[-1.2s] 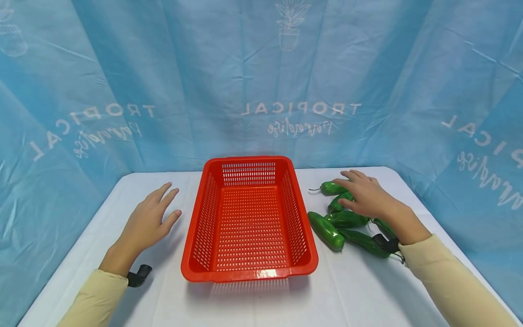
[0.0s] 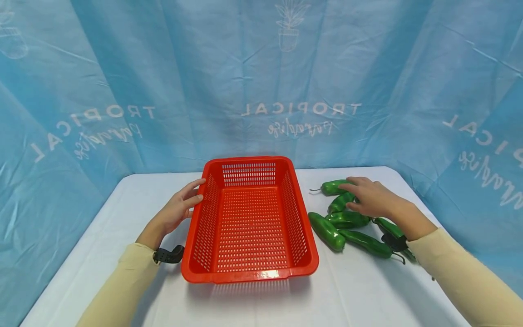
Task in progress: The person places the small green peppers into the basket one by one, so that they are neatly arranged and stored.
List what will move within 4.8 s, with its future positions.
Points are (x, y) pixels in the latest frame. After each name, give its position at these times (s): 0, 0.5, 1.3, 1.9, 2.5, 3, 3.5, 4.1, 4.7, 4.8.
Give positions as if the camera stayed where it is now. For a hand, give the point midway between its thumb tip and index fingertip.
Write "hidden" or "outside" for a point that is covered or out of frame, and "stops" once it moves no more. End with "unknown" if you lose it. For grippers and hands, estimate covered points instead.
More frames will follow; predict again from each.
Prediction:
green pepper: hidden hidden (365, 202) (365, 202) (362, 199) (363, 200) (369, 195) (367, 182) (360, 167) (358, 165)
right hand: (344, 198) (343, 198) (358, 192) (362, 194) (360, 196) (359, 197) (364, 193) (365, 177) (357, 164) (354, 161)

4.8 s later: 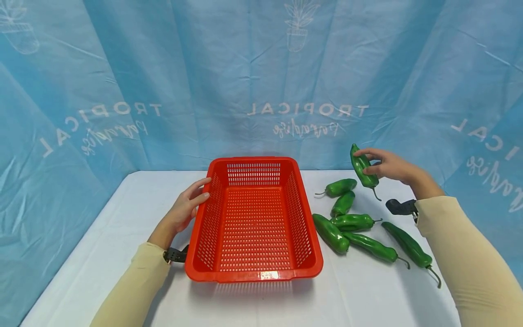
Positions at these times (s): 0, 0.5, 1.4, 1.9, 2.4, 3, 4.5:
green pepper: (364, 167) (346, 157) (287, 161) (276, 175) (262, 198) (251, 230) (250, 252)
right hand: (360, 163) (342, 154) (284, 161) (270, 175) (256, 200) (244, 232) (245, 254)

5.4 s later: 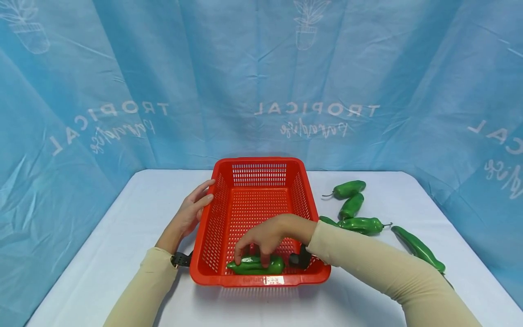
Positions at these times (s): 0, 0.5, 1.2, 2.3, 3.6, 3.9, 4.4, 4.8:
green pepper: (361, 225) (361, 225) (361, 225) (361, 225) (360, 227) (360, 227) (365, 218) (360, 206)
right hand: (252, 268) (251, 258) (296, 189) (370, 212) (355, 228) (355, 227) (360, 217) (356, 206)

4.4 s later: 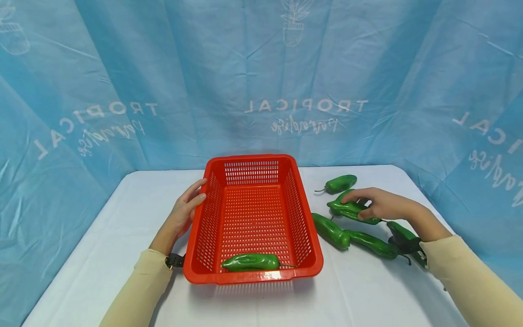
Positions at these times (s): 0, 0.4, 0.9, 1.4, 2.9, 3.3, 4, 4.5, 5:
green pepper: (354, 212) (349, 200) (340, 190) (314, 185) (246, 234) (250, 240) (250, 244) stops
right hand: (351, 211) (346, 200) (336, 190) (311, 185) (240, 236) (244, 241) (245, 246) (244, 242) (262, 213)

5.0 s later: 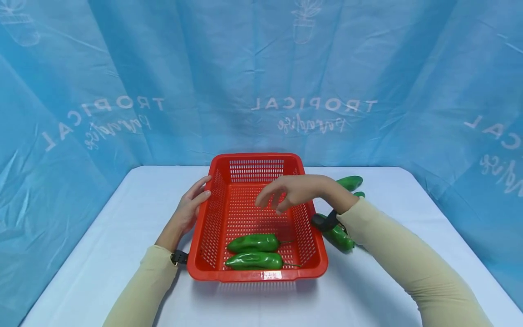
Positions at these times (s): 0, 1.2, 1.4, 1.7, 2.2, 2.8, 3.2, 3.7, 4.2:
green pepper: (336, 234) (336, 234) (336, 234) (336, 234) (336, 233) (337, 234) (340, 224) (349, 217) (349, 198)
right hand: (267, 211) (343, 213) (338, 221) (331, 226) (326, 230) (326, 230) (334, 223) (343, 214) (343, 197)

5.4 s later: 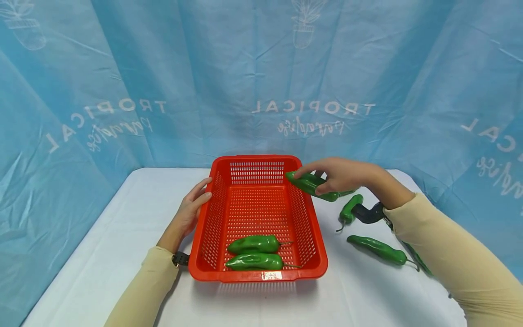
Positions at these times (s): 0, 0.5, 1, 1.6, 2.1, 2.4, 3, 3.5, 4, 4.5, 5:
green pepper: (313, 185) (279, 195) (269, 198) (265, 207) (263, 219) (259, 223) (257, 228) stops
right hand: (307, 185) (274, 199) (262, 202) (257, 211) (256, 224) (252, 226) (253, 231) (253, 231) (251, 232) (257, 220) (303, 193)

